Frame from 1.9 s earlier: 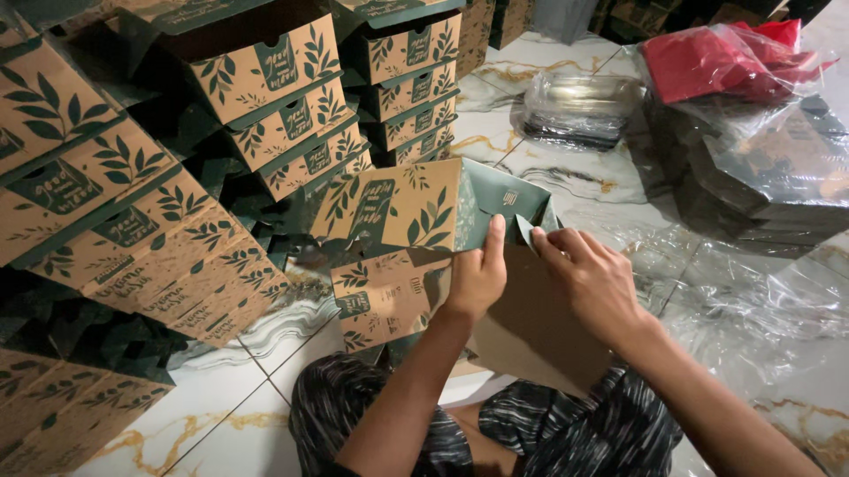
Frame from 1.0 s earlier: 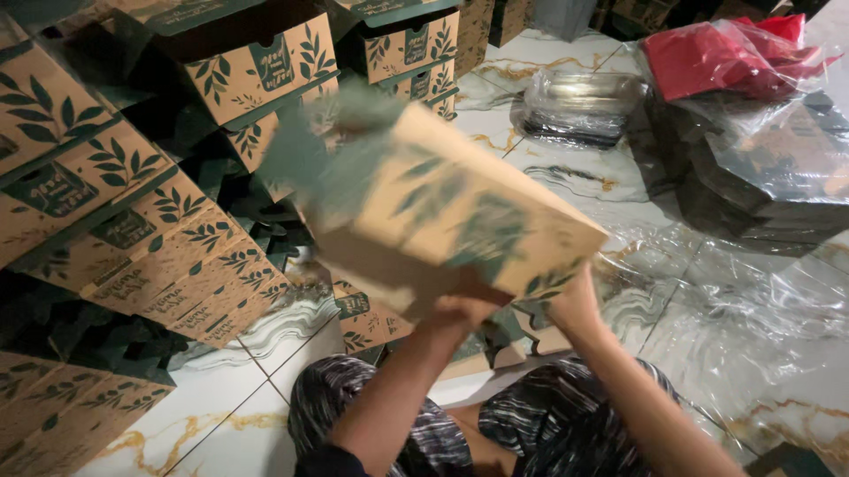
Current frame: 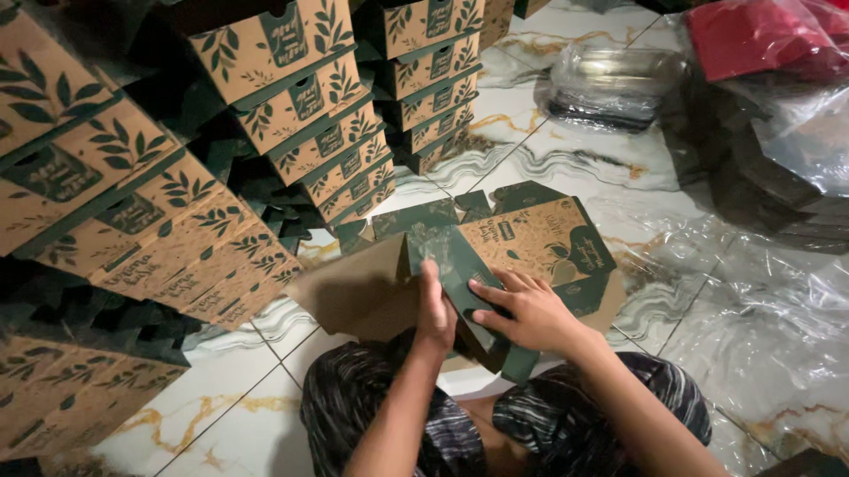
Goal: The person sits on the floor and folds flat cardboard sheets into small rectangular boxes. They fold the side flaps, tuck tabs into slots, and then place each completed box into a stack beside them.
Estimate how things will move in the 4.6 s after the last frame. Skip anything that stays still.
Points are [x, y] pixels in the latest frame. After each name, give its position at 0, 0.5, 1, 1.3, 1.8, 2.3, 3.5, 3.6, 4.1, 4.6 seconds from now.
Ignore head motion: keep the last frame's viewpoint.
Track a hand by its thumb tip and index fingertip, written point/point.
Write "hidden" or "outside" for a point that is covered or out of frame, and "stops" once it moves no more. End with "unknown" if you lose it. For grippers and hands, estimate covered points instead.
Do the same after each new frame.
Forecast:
leaf-printed folded cardboard box: [431, 294] [436, 285] [439, 283] [439, 286] [437, 288] [439, 288] [439, 291] [425, 270] [450, 265] [449, 257]
left hand: [436, 266]/[457, 258] [477, 251]/[482, 248] [505, 274]/[506, 266] [504, 277]/[508, 268] [509, 287]/[523, 275] [533, 291]/[540, 285] [490, 271]/[496, 267] [494, 260]/[495, 258] [529, 323]/[530, 324] [435, 239]/[412, 202]
right hand: [479, 315]/[472, 278] [521, 320]/[529, 284] [548, 316]/[541, 292] [539, 313]/[536, 288] [489, 310]/[499, 260] [444, 243]/[442, 228] [519, 280]/[514, 261] [527, 280]/[525, 258] [523, 242]/[509, 234] [469, 308]/[485, 281]

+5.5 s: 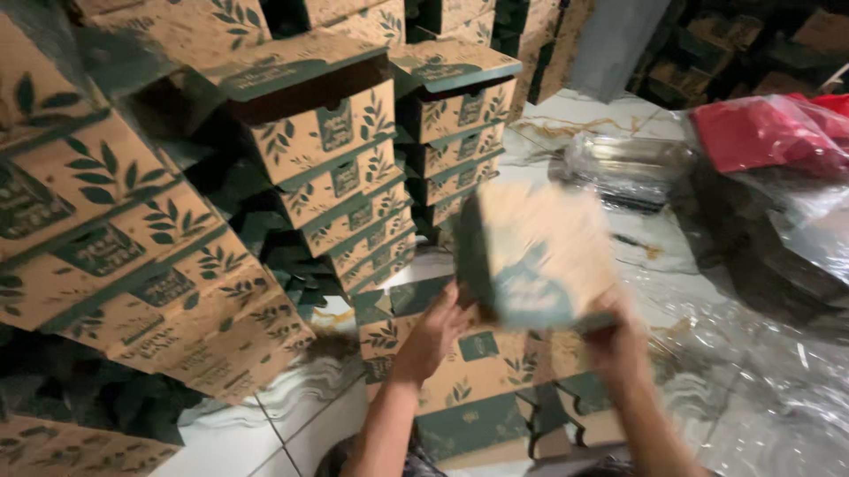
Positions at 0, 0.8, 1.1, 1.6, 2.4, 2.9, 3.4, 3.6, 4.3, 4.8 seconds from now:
leaf-printed folded cardboard box: [537, 258] [461, 82] stops
flat leaf-printed cardboard sheet: [511, 360] [511, 360] [511, 360] [511, 360] [514, 363] [510, 353] [513, 354] [512, 352] [551, 360] [523, 311]
left hand: [455, 301]/[460, 280] [427, 306]/[440, 297] [481, 358]/[462, 337] [490, 365]/[471, 345] [496, 360]/[480, 335] [498, 358]/[482, 341] [500, 357]/[483, 338] [503, 357]/[485, 336] [522, 387]/[526, 360] [446, 369]/[460, 342]
right hand: [607, 299]/[605, 306] [574, 40]/[577, 37] [541, 294]/[549, 268] [473, 305]/[467, 277] [484, 300]/[482, 288] [466, 297]/[455, 279] [471, 300]/[465, 283] [469, 300]/[463, 280] [511, 308]/[497, 292] [527, 288]/[506, 263]

